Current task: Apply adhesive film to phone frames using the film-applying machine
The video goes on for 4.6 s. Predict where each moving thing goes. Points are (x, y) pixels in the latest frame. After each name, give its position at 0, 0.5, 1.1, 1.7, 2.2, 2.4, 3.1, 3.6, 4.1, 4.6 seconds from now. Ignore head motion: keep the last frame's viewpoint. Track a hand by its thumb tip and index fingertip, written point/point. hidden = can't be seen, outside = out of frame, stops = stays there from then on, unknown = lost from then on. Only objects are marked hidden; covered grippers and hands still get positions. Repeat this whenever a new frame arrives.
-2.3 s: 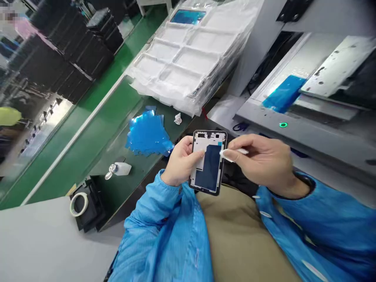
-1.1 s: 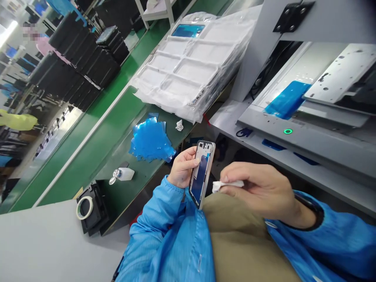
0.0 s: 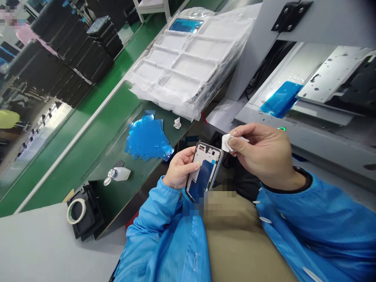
phone frame with dark blue panel: (204, 172) (201, 162) (199, 150) (204, 146) (214, 147) (208, 146) (220, 170) (229, 189) (219, 176) (209, 175)
folded white cleaning wipe: (228, 142) (219, 146) (210, 178) (222, 172) (242, 160) (241, 164) (244, 155) (250, 166) (236, 143) (239, 143)
left hand: (204, 165)/(205, 152) (203, 152)/(201, 142) (195, 140)/(193, 136) (198, 137)/(197, 133) (206, 135)/(207, 133) (200, 133)/(198, 132) (205, 179)/(207, 151) (227, 189)/(222, 186) (224, 172)/(222, 166) (215, 160)/(215, 154)
right hand: (222, 140)/(229, 139) (215, 144)/(222, 141) (209, 179)/(213, 182) (218, 169)/(216, 166) (241, 157)/(235, 153) (242, 162)/(232, 157) (239, 150)/(237, 152) (252, 160)/(243, 168) (235, 137)/(233, 143) (239, 137)/(234, 141)

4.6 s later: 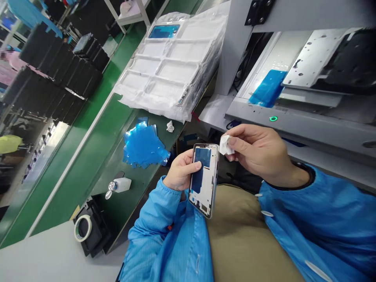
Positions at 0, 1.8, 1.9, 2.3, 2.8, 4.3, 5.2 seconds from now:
phone frame with dark blue panel: (203, 179) (308, 65) (340, 48) (344, 52) (367, 39) hidden hidden
folded white cleaning wipe: (226, 144) hidden hidden hidden hidden hidden (212, 168)
left hand: (205, 164)/(207, 156) (311, 70)/(306, 67) (332, 54)/(330, 50) (348, 38)/(338, 45) (362, 53)/outside (209, 142)/(221, 137) (196, 143)/(225, 143)
right hand: (224, 139)/(222, 142) (271, 122)/(261, 121) (271, 123)/(260, 121) (271, 122)/(260, 117) (268, 123)/(258, 118) unknown

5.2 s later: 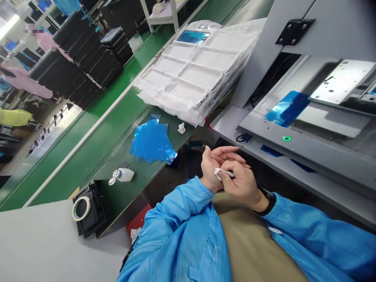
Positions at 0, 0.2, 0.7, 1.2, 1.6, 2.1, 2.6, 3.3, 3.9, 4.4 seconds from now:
folded white cleaning wipe: (220, 172) (226, 162) (218, 169) (212, 174) (183, 175) (149, 182) (154, 180) (165, 173) (170, 174) (169, 175)
metal pump cap with tube: (116, 174) (116, 174) (116, 174) (120, 178) (99, 186) (123, 186) (135, 186) (104, 189) (110, 182) (119, 178)
left hand: (207, 146)/(237, 150) (201, 142)/(235, 145) (161, 172)/(161, 168) (123, 183)/(123, 172) (105, 189)/(100, 179) (130, 190)/(127, 179) (137, 189)/(141, 179) (113, 190)/(111, 180) (115, 184)/(114, 174) (121, 183)/(121, 174)
right hand: (218, 169)/(223, 174) (222, 159)/(225, 164) unknown

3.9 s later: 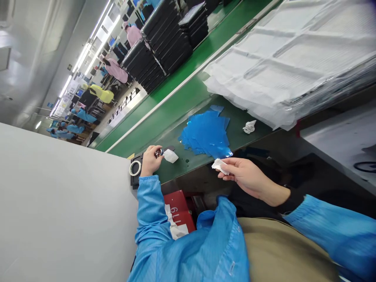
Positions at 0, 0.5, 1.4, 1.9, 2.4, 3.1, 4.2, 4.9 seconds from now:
folded white cleaning wipe: (220, 166) (217, 166) (205, 164) (207, 165) (212, 166) (218, 167) (235, 165) (247, 166)
metal pump cap with tube: (159, 153) (165, 152) (193, 162) (195, 162) (153, 152) (168, 154) stops
left hand: (162, 156)/(163, 148) (166, 157)/(168, 150) (193, 164)/(200, 157) (196, 165)/(204, 157) (156, 156)/(157, 147) (179, 143)/(201, 138) (223, 141)/(257, 147) (229, 129)/(270, 145)
right hand: (214, 167)/(215, 166) (212, 167)/(212, 166) (200, 164)/(202, 165) (202, 164)/(203, 165) unknown

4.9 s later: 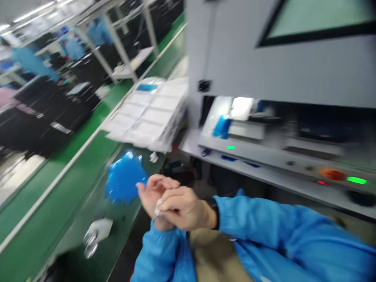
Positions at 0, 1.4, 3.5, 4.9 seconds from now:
phone frame with dark blue panel: hidden (259, 104) (252, 108) (236, 191)
folded white cleaning wipe: (159, 208) hidden hidden (129, 176)
left hand: (137, 180)/(164, 180) (158, 159)/(152, 156) (264, 103)/(256, 104) (231, 195)/(228, 188)
right hand: (161, 212)/(161, 216) (342, 179)/(349, 169) (361, 136)/(355, 136) (333, 161)/(339, 157)

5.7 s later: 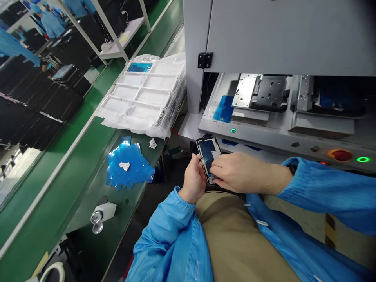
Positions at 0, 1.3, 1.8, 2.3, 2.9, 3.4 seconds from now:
phone frame with dark blue panel: (210, 159) (216, 160) (216, 160) (224, 167) (226, 170) (221, 164)
left hand: (197, 151)/(212, 157) (198, 150)/(217, 156) (200, 151)/(218, 157) (200, 152)/(221, 159) (205, 152)/(225, 162) (206, 150)/(220, 162)
right hand: (213, 177)/(220, 178) (215, 174)/(219, 177) (216, 176)/(218, 178) (218, 179)/(223, 183) stops

